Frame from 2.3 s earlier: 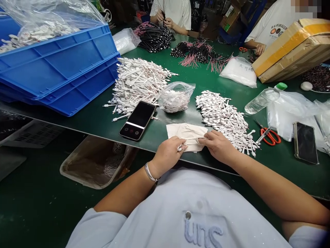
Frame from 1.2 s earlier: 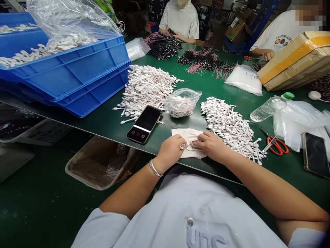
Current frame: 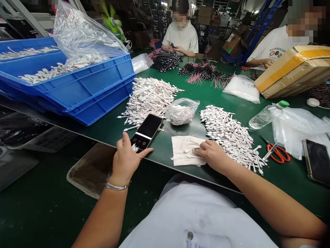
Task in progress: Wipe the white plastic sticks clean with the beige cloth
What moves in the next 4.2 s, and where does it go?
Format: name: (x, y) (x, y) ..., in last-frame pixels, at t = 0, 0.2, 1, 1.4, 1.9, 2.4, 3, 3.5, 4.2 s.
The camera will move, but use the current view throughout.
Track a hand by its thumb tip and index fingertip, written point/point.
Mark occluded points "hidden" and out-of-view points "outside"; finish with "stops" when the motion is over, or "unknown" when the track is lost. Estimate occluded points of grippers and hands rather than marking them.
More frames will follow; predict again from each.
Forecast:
black smartphone with light rim: (146, 132) (147, 130) (145, 114) (145, 109) (145, 111) stops
crumpled beige cloth: (197, 151) (196, 150) (197, 151) (197, 151) (196, 151) (197, 151) (198, 149) (192, 151) (208, 147)
bunch of white plastic sticks: (135, 147) (137, 141) hidden hidden hidden (180, 150) (184, 152) (185, 152) (190, 148)
left hand: (151, 147)/(124, 131) (152, 143)/(129, 124) (155, 120)/(131, 104) (157, 112)/(129, 97) (158, 114)/(128, 98) (184, 149)/(185, 147) (187, 151)/(187, 154) (187, 151)/(186, 155) (183, 153)/(185, 156)
right hand: (202, 154)/(195, 153) (202, 154)/(195, 153) (201, 153)/(195, 153) (201, 153)/(195, 153) (202, 154)/(196, 153) (202, 154)/(196, 153) (200, 152)/(197, 151) (197, 153)/(193, 152) (210, 153)/(204, 148)

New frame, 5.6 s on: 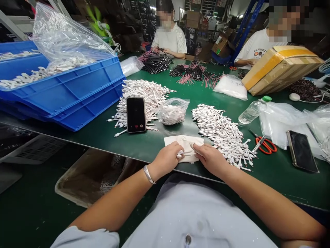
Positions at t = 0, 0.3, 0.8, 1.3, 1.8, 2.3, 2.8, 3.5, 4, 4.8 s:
crumpled beige cloth: (195, 147) (196, 148) (203, 148) (203, 154) (206, 146) (201, 144) (200, 142) (203, 148) stops
bunch of white plastic sticks: (181, 153) (182, 153) (175, 145) (173, 143) (172, 147) (170, 145) (182, 145) (170, 132) (181, 103) hidden
left hand: (183, 155)/(184, 156) (183, 155)/(184, 154) (185, 147)/(183, 149) (184, 142)/(180, 150) (177, 135)/(177, 143) (173, 130)/(174, 139) (189, 149)/(187, 132) (164, 136)/(164, 139) (178, 106)/(177, 109) (175, 105)/(174, 105)
right hand: (198, 154)/(191, 147) (198, 153)/(192, 147) (199, 151)/(196, 138) (195, 150)/(194, 139) (200, 151)/(197, 143) (197, 147)/(196, 142) (192, 149)/(191, 152) (181, 146)/(176, 131) (187, 111)/(185, 111) (187, 112)/(186, 110)

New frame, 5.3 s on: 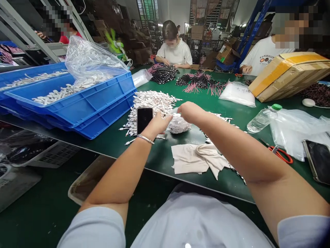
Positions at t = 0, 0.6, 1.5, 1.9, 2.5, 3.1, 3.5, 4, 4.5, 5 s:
crumpled beige cloth: (212, 157) (212, 157) (219, 165) (261, 168) (290, 180) stops
small bunch of white plastic sticks: hidden hidden hidden hidden hidden hidden (214, 117) (212, 130) (207, 146) (211, 150)
left hand: (173, 116)/(165, 114) (174, 110)/(172, 110) (211, 152)/(213, 153) (189, 161)/(191, 158) (182, 158)/(185, 156) (182, 157)/(184, 158) (182, 157)/(183, 158) (186, 153)/(188, 152) (205, 149)/(208, 148) (210, 147)/(207, 153)
right hand: (186, 116)/(179, 115) (182, 117)/(179, 117) (210, 156)/(204, 149) (263, 162)/(262, 160) (241, 130)/(235, 126) (210, 110)/(210, 108) (214, 120)/(215, 118) (217, 131)/(213, 132) (211, 150)/(209, 146) (220, 150)/(220, 157)

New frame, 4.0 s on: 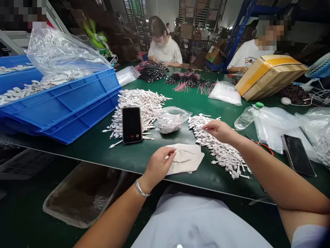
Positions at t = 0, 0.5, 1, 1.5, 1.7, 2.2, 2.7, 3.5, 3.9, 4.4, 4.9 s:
small bunch of white plastic sticks: (201, 129) (197, 145) (200, 149) (175, 165) (174, 167) (185, 157) (189, 156) (174, 163) (172, 158) (177, 154) (177, 156)
left hand: (175, 154)/(177, 152) (194, 148)/(197, 146) (198, 145)/(196, 152) (177, 149)/(177, 157) (180, 152)/(179, 156) (197, 156)/(196, 159) (193, 155)/(193, 157) (178, 149)/(177, 153) (183, 152)/(178, 153) (187, 153)/(186, 152) (187, 159)/(186, 154)
right hand: (206, 129)/(202, 130) (200, 148)/(198, 145) (208, 149)/(209, 155) (206, 161)/(206, 162) (211, 158)/(208, 161) (206, 168)/(206, 160) (200, 165)/(201, 177) (207, 132)/(203, 130) (206, 131)/(205, 134) (197, 152)/(194, 152) (201, 155)/(199, 156)

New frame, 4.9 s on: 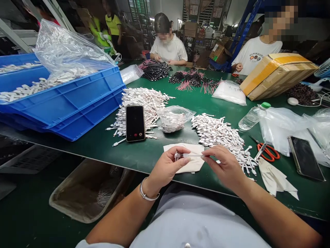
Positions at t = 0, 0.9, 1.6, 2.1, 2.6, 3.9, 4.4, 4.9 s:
small bunch of white plastic sticks: (181, 156) (173, 155) (180, 148) (177, 152) (179, 153) (124, 157) (133, 158) (132, 155)
left hand: (192, 159)/(190, 154) (177, 143)/(175, 149) (191, 149)/(189, 139) (189, 148)/(185, 155) (189, 148)/(185, 155) (121, 137)/(120, 143) (131, 141)/(129, 145) (130, 139)/(127, 142)
right hand: (206, 155)/(203, 157) (208, 137)/(205, 136) (209, 144)/(201, 144) (204, 152)/(205, 158) (198, 163)/(201, 172) unknown

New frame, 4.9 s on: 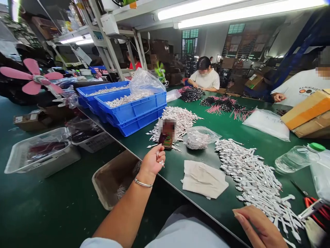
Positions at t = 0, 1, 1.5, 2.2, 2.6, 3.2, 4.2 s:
crumpled beige cloth: (317, 233) (317, 233) (317, 233) (317, 233) outside (237, 219) (239, 225)
small bunch of white plastic sticks: (160, 158) (199, 183) (201, 172) (201, 179) (201, 179) (220, 193) (224, 198)
left hand: (162, 146)/(159, 148) (208, 172)/(204, 176) (215, 177)/(210, 166) (204, 180)/(204, 179) (204, 182)/(203, 177) (236, 202)/(233, 203) (246, 211)/(239, 217)
right hand: (240, 219)/(234, 218) (232, 163)/(235, 164) (237, 171)/(238, 175) (229, 203)/(230, 209) (309, 226)/(315, 230) (255, 217)/(244, 215) (234, 218)/(232, 216)

